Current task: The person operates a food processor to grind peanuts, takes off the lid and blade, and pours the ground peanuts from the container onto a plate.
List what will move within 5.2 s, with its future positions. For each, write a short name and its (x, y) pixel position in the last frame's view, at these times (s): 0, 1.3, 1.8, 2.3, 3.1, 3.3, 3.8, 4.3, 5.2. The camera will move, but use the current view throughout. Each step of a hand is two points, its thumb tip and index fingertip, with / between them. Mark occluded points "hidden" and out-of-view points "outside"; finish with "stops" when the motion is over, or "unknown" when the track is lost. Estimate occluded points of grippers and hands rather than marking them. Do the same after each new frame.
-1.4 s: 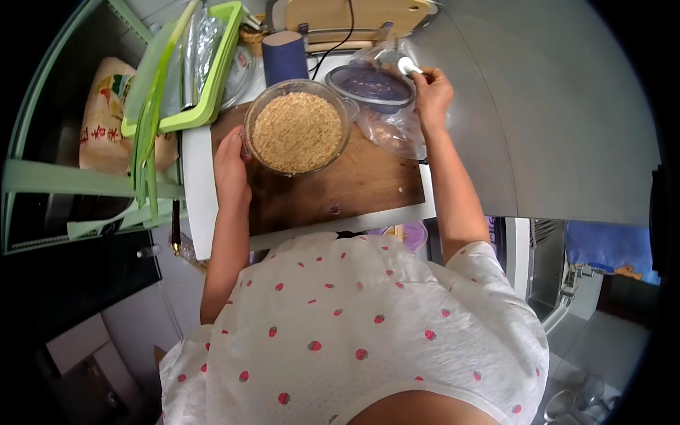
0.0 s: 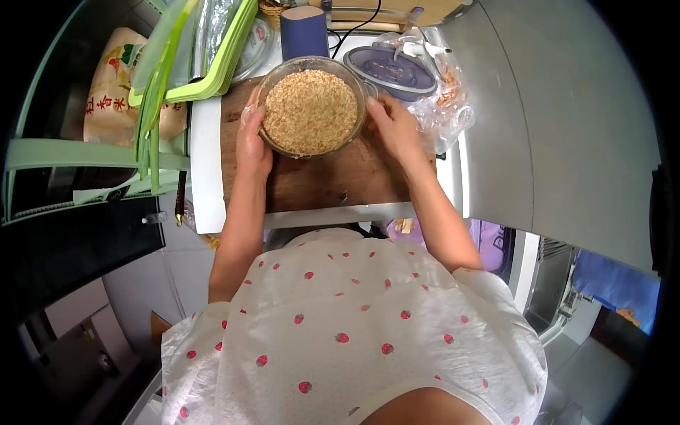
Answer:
clear food processor bowl: (311, 107) (369, 241) (455, 368) (445, 332) (445, 384) (444, 399) (448, 404) (454, 400) (465, 395)
left hand: (261, 106)/(264, 89) (321, 230)/(348, 167) (449, 348)/(473, 324) (460, 290)/(480, 293) (468, 359)/(463, 361) (467, 378)/(461, 378) (468, 379)/(454, 376) (470, 370)/(451, 374) (469, 365)/(459, 376)
right hand: (364, 108)/(373, 102) (421, 280)/(449, 263) (446, 393)/(467, 387) (422, 358)/(441, 376) (439, 417)/(443, 422) outside (462, 424)/(457, 423) (473, 411)/(463, 416) (488, 403)/(478, 410)

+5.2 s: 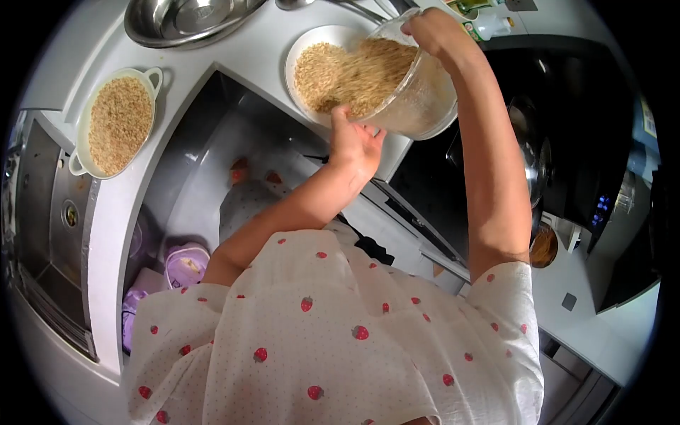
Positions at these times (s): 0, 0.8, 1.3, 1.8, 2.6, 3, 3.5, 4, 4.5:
right hand: (407, 25)/(420, 29) (404, 32)/(421, 37) (422, 26)/(422, 32) (411, 27)/(425, 32) (419, 41)/(420, 45) (426, 44)/(424, 47) (426, 45)/(425, 46) (427, 46)/(427, 47) (425, 46)/(433, 45)

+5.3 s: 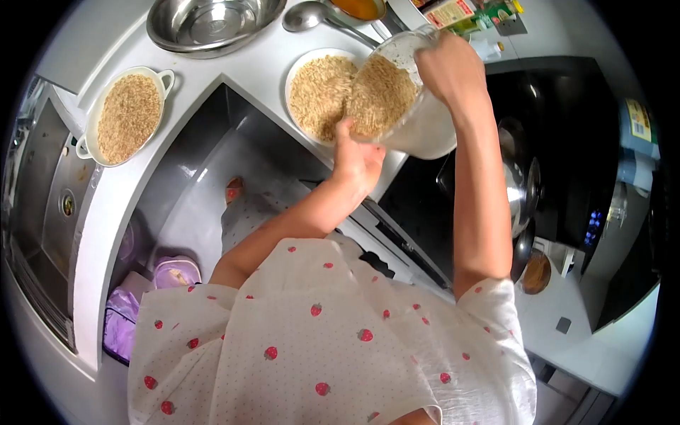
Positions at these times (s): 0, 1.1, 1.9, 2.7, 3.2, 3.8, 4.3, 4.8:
clear food processor bowl: (403, 96) (411, 94) (412, 97) (407, 105) (407, 100) (421, 94) (417, 97) (422, 93)
left hand: (349, 119)/(369, 118) (360, 114)/(383, 111) (356, 115)/(382, 113) (353, 122)/(379, 121) (353, 118)/(379, 115) (361, 114)/(390, 113) (358, 106)/(386, 102) (384, 108)/(398, 105)
right hand: (421, 53)/(431, 53) (427, 55)/(437, 57) (434, 58)/(439, 57) (425, 68)/(432, 68) (427, 64)/(429, 64) (449, 56)/(455, 56) (443, 64)/(448, 56) (466, 79)/(468, 60)

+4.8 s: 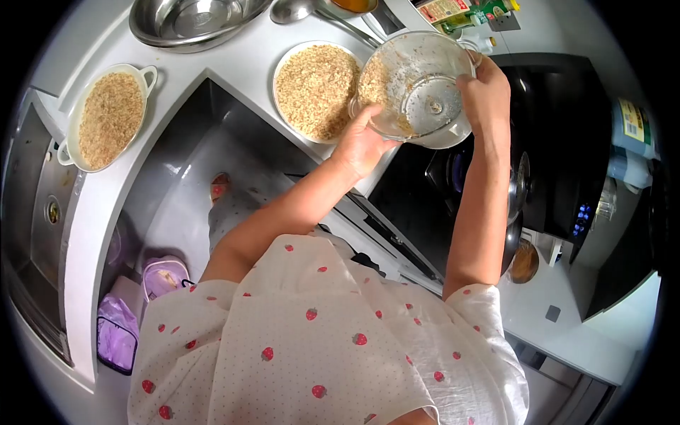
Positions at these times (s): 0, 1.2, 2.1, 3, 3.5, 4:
clear food processor bowl: (418, 88) (407, 84) (413, 81) (424, 74) (418, 72) (426, 75)
left hand: (377, 103)/(391, 99) (392, 117)/(394, 106) (405, 119)/(398, 93) (406, 109)/(406, 85) (405, 114)/(388, 87) (405, 115)/(406, 109)
right hand: (464, 76)/(467, 56) (455, 91)/(459, 64) (454, 95)/(461, 56) (449, 97)/(463, 58) (476, 73)/(490, 54) (427, 50)/(433, 44)

